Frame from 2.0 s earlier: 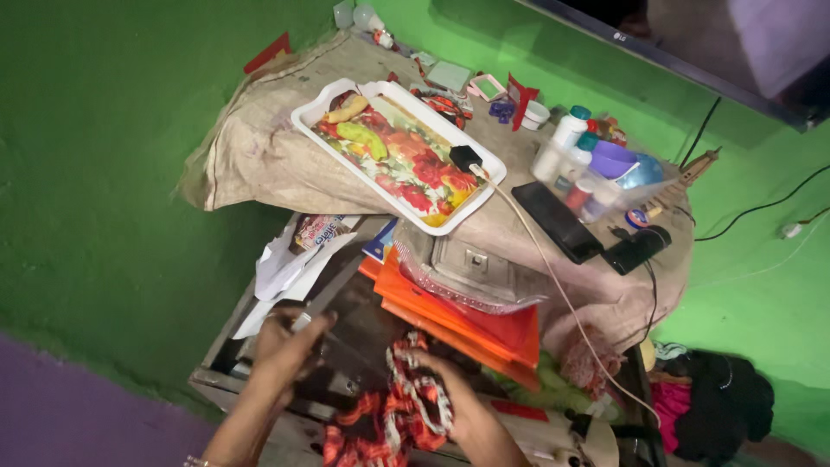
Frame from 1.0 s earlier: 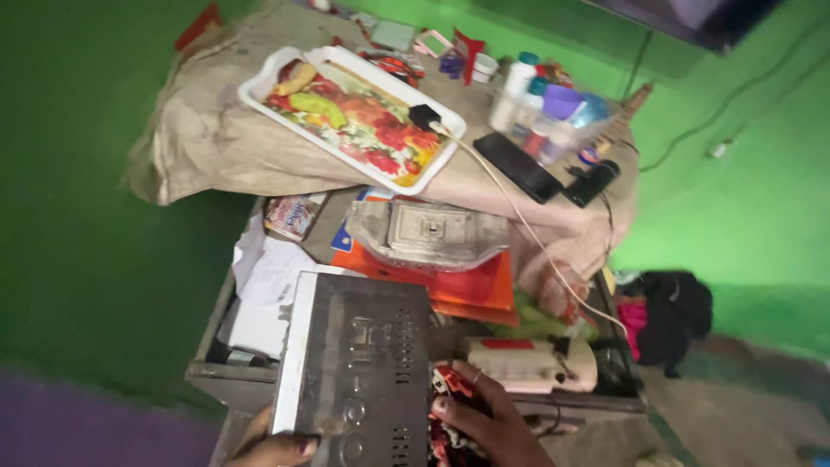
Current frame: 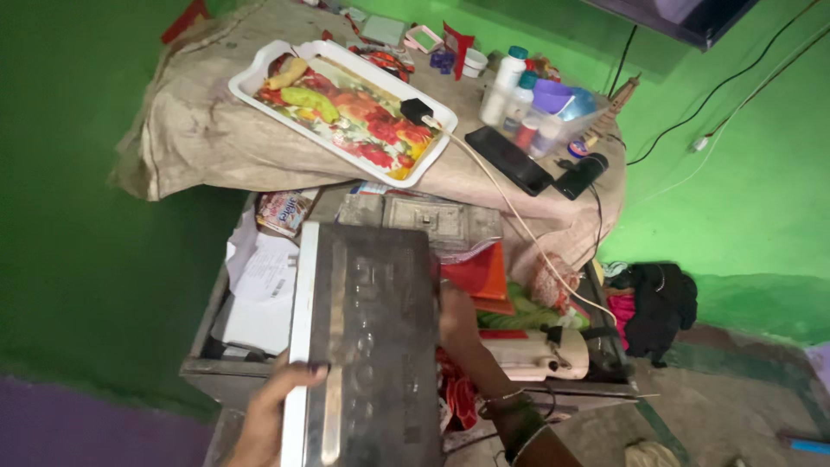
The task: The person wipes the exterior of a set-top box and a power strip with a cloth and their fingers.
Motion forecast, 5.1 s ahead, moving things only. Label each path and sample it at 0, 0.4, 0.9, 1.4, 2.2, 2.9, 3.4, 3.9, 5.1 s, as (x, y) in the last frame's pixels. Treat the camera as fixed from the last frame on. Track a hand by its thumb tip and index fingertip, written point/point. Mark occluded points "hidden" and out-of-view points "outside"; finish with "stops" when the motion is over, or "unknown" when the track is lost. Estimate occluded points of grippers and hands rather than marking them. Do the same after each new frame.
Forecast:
black and silver set-top box: (363, 350) (402, 260) (438, 199) (500, 211) (570, 311) (777, 463) outside outside outside
red and black floral cloth: (456, 389) (509, 341) (553, 289) (490, 428) (615, 381) outside outside outside outside
black power cord: (460, 243) (505, 204) (614, 92) (685, 70) (714, 349) outside hidden hidden outside
left hand: (309, 378)/(319, 354) (341, 281)/(355, 282) (366, 204)/(403, 202) (412, 211)/(452, 218) (528, 332)/(522, 310) (738, 451)/(721, 405) outside outside outside
right hand: (426, 302)/(427, 289) (487, 250)/(493, 256) (561, 162)/(557, 186) (617, 153)/(591, 144) (546, 404)/(587, 325) outside outside outside outside

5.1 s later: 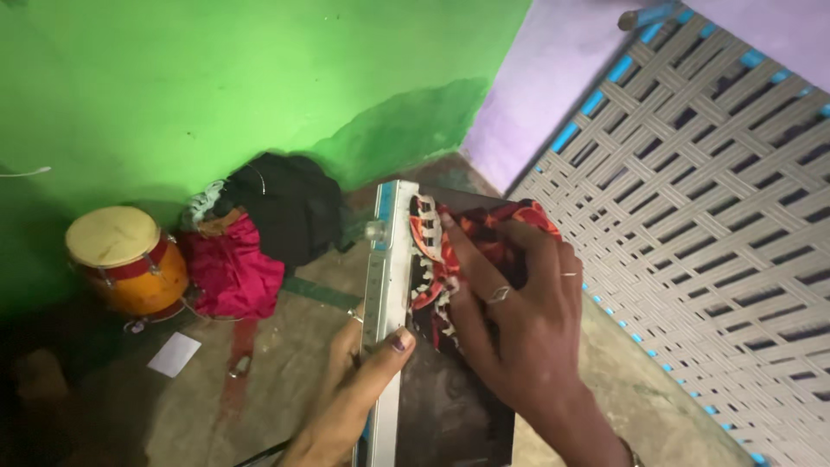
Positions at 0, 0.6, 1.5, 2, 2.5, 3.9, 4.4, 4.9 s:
black and silver set-top box: (441, 337) (368, 265) outside outside hidden hidden hidden hidden
red and black floral cloth: (473, 259) (372, 205) outside hidden outside hidden hidden hidden
black power cord: (263, 454) (182, 456) outside hidden hidden hidden hidden outside
left hand: (398, 348)/(398, 314) (343, 296)/(317, 261) outside outside unknown
right hand: (464, 289)/(456, 230) (364, 237)/(346, 187) outside unknown

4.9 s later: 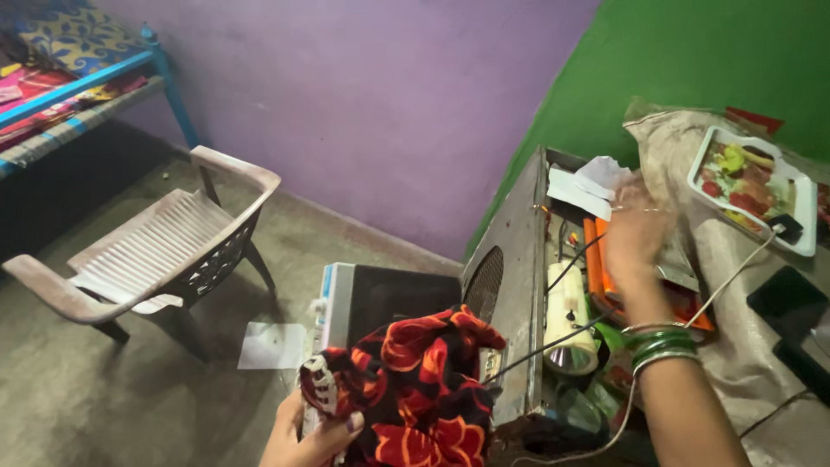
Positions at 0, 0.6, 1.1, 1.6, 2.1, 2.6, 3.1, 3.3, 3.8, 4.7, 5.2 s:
black and silver set-top box: (389, 337) (365, 333) (356, 337) (294, 352) (280, 350) (291, 355) (262, 373) (249, 391) (154, 437) (156, 456) (166, 451)
red and black floral cloth: (409, 389) (390, 377) (380, 377) (329, 377) (312, 361) (325, 375) (295, 399) (265, 389) (166, 393) (78, 379) (99, 364)
black power cord: (571, 305) (517, 387) (611, 258) (499, 404) (482, 395) (386, 344) (330, 428) (304, 466) outside outside hidden
cream flashlight: (568, 318) (584, 322) (558, 339) stops
left hand: (355, 422)/(353, 378) (332, 404)/(330, 363) (315, 417)/(319, 382) (260, 411)/(263, 402) (244, 402)/(243, 428) (231, 425)/(250, 419) (185, 438)/(222, 419) (146, 442)/(198, 412) outside/(119, 420) outside/(102, 456) outside/(107, 433)
right hand: (611, 229)/(618, 219) (603, 274)/(605, 269) (650, 269)/(646, 263) (538, 294)/(539, 289) (589, 289)/(580, 272) (403, 340)/(387, 321) (328, 363)/(315, 345) (341, 354)/(331, 338) (264, 308)/(246, 259) (66, 417)/(15, 351) (100, 382)/(42, 344)

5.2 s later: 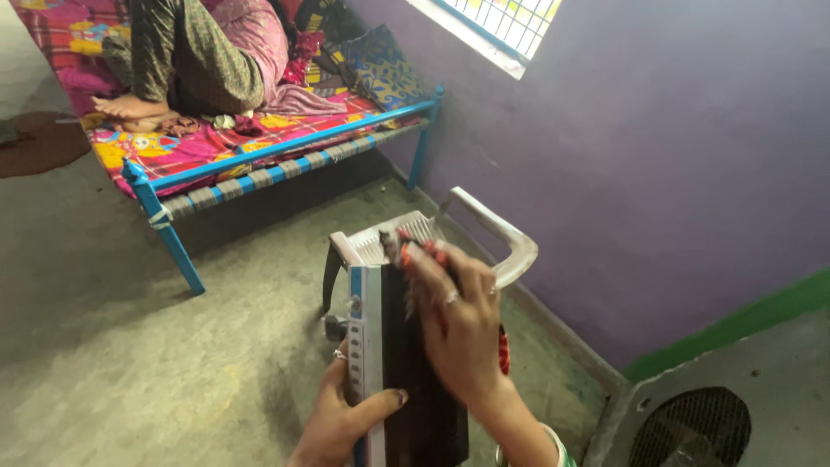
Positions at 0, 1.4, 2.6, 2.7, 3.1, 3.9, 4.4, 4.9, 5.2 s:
black and silver set-top box: (405, 363) (396, 336) (377, 325) (398, 344) (378, 324) (423, 365) (432, 412) (455, 444) outside
red and black floral cloth: (434, 279) (450, 358) (422, 359) (433, 303) (432, 367) (446, 284) (469, 330) (519, 412) outside
black power cord: hidden hidden (338, 451) (340, 453) (346, 460) outside outside outside outside
left hand: (392, 399)/(372, 331) (364, 325)/(378, 316) (338, 303)/(360, 309) (356, 309)/(369, 304) (337, 298)/(360, 302) (385, 332)/(389, 331) (387, 362)/(399, 360) (420, 386)/(442, 392) (508, 444)/(531, 454)
right hand: (424, 291)/(420, 252) (393, 389)/(387, 338) (381, 376)/(368, 333) (380, 307)/(368, 261) (376, 395)/(369, 338) (425, 291)/(441, 242) (430, 326)/(456, 279) (459, 416)/(495, 361) outside/(582, 453)

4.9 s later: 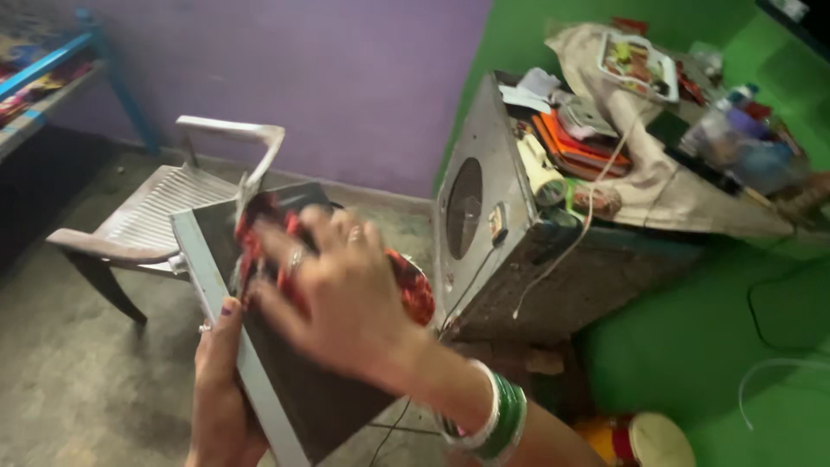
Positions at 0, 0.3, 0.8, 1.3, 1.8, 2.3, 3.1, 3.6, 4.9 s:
black and silver set-top box: (292, 331) (370, 324) (577, 332) (726, 281) (756, 200) (751, 188) (751, 193) stops
red and black floral cloth: (311, 259) (410, 286) (628, 258) (784, 247) (810, 170) (782, 165) (741, 190) (779, 166) (768, 180)
black power cord: (396, 428) (432, 441) (562, 400) (674, 364) hidden hidden (711, 250) stops
left hand: (227, 307)/(256, 301) (325, 293)/(348, 291) (533, 291)/(542, 289) (701, 242)/(710, 249) (733, 167)/(741, 179) (748, 138)/(755, 150) (726, 163)/(714, 167) (720, 169)/(714, 169) (721, 172)/(704, 155)
right hand: (263, 296)/(268, 233) (364, 315)/(369, 256) (593, 259)/(618, 208) (738, 248)/(774, 197) (754, 181)/(804, 133) outside (785, 169)/(793, 142) (764, 178)/(766, 152) (770, 192)/(760, 176)

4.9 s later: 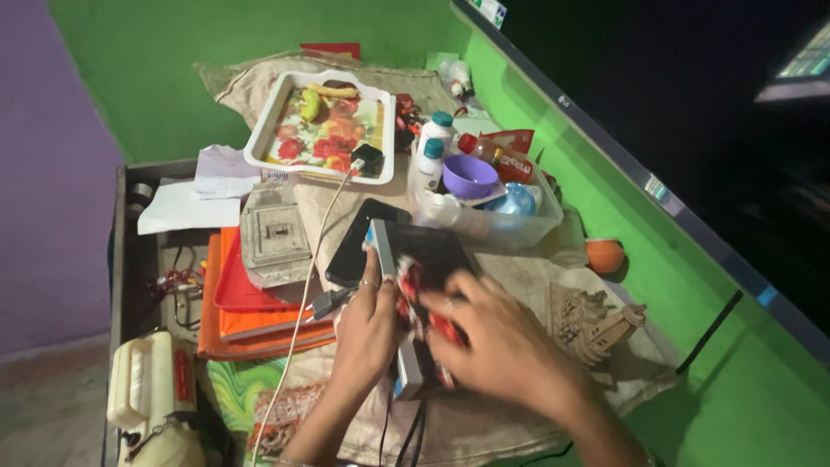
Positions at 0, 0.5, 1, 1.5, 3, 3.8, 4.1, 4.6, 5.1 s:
black and silver set-top box: (441, 309) (435, 309) (436, 310) (440, 311) (444, 313) (440, 309) (449, 300) (447, 294) (452, 294)
red and black floral cloth: (434, 311) (441, 325) (402, 241) (399, 245) (488, 338) (492, 283) (530, 286) (544, 269) (540, 268)
black power cord: (412, 435) (412, 435) (405, 436) (409, 438) (409, 426) (426, 416) (429, 406) stops
left hand: (388, 287)/(367, 251) (386, 280)/(364, 241) (382, 277)/(361, 243) (386, 284)/(367, 248) (394, 303)/(371, 267) (452, 329)/(438, 262) (448, 322)/(439, 267) (426, 308)/(406, 261) (427, 310)/(412, 263)
right hand: (439, 343)/(427, 299) (445, 349)/(437, 310) (405, 255)/(400, 234) (404, 258)/(397, 232) (484, 394)/(505, 329) (474, 356)/(488, 307) (525, 308)/(548, 276) (539, 293)/(557, 274) (534, 289)/(554, 271)

